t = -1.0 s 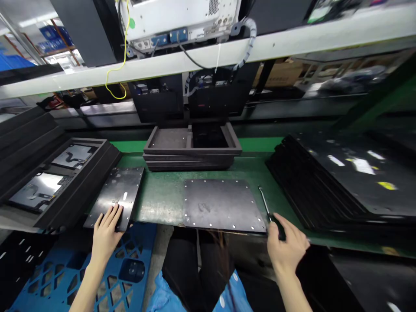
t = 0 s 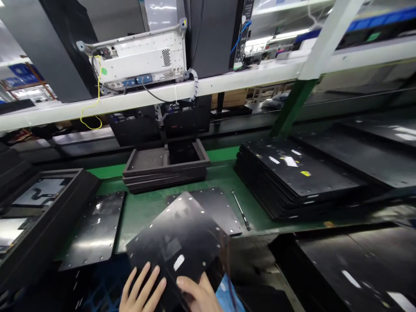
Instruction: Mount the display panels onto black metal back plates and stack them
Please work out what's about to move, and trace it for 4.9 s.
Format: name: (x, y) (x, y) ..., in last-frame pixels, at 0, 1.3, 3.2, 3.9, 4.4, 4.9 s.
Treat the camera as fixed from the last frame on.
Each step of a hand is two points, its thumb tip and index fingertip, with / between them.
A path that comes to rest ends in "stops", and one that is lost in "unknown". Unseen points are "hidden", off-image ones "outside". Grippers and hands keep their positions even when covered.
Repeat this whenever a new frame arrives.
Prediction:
black metal plate with oval label: (177, 247) (203, 213) (199, 212) (198, 209) (196, 202) (195, 204)
thin metal pry tool: (241, 211) (247, 204) (232, 242) (235, 236) (223, 238) (210, 241)
right hand: (180, 287)/(179, 253) (247, 209)/(247, 213) (236, 246)/(231, 253) (242, 246)/(244, 247) (205, 236)/(203, 212) (212, 224)/(203, 223)

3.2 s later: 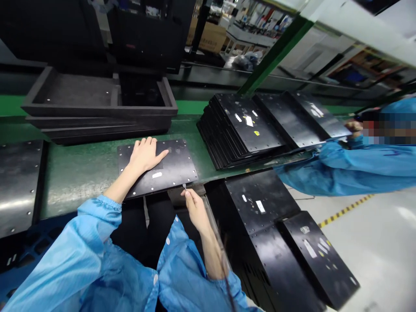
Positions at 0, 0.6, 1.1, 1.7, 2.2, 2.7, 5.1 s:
black metal plate with oval label: (158, 166) (157, 164) (156, 158) (155, 160) (155, 158) (150, 171) (163, 164)
black metal plate with torn sticker: (16, 186) (16, 186) (16, 186) (16, 186) (16, 186) (16, 186) (53, 238)
thin metal pry tool: (185, 189) (188, 184) (177, 187) (166, 191) hidden hidden (200, 160)
display panel with flex cable: hidden hidden hidden hidden (193, 218) hidden (142, 92)
left hand: (167, 150)/(156, 142) (157, 179)/(170, 171) (160, 165)/(166, 160) (161, 166)/(166, 161) (159, 170)/(169, 163) (154, 188)/(155, 177) (71, 275)/(59, 259)
right hand: (189, 192)/(182, 196) (193, 191)/(193, 190) (162, 187)/(162, 165) (170, 176)/(160, 176) (213, 203)/(201, 198) unknown

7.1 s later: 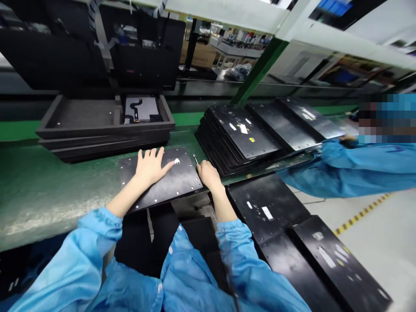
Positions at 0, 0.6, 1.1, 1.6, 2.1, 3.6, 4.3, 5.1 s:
black metal plate with torn sticker: (161, 178) (160, 177) (161, 175) (161, 176) (161, 176) (160, 164) (159, 176) (161, 177)
thin metal pry tool: (197, 163) (196, 200) (188, 201) (191, 200) (189, 199) hidden hidden (127, 76)
display panel with flex cable: hidden hidden hidden hidden hidden hidden (272, 193) (130, 103)
left hand: (173, 164)/(163, 151) (172, 157)/(162, 152) (172, 157)/(162, 152) (172, 158)/(162, 152) (172, 158)/(163, 152) (162, 177)/(168, 173) (170, 202)/(172, 191) (135, 204)/(124, 185)
right hand: (198, 165)/(200, 166) (200, 213)/(197, 208) (190, 208)/(186, 203) (193, 206)/(186, 204) (191, 203)/(185, 201) (169, 187)/(163, 186) (265, 218)/(269, 218) (118, 85)/(130, 89)

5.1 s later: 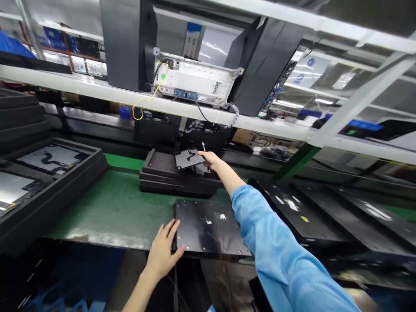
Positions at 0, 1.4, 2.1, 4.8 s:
thin metal pry tool: (204, 148) (230, 258) (254, 242) (241, 224)
display panel with flex cable: (190, 159) (164, 159) stops
left hand: (182, 246)/(179, 221) (173, 200)/(171, 185) (174, 216)/(173, 204) unknown
right hand: (195, 151)/(202, 155) (226, 260)/(215, 265) (259, 248)/(254, 240) unknown

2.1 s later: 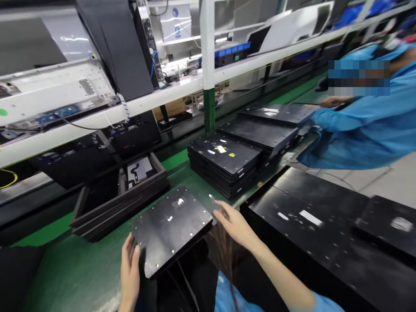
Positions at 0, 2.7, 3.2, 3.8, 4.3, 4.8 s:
black metal plate with torn sticker: (172, 227) hidden (297, 206) (283, 119) (263, 119) (256, 118)
thin metal pry tool: (214, 202) (201, 194) stops

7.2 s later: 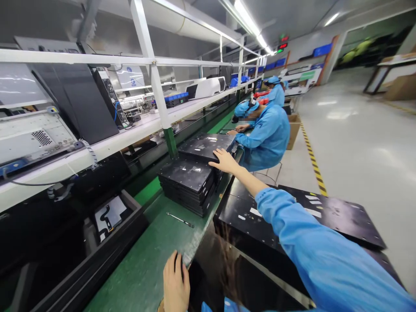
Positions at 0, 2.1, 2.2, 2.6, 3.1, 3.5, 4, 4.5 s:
right hand: (211, 163)/(213, 151) outside/(197, 309) outside outside outside outside outside outside

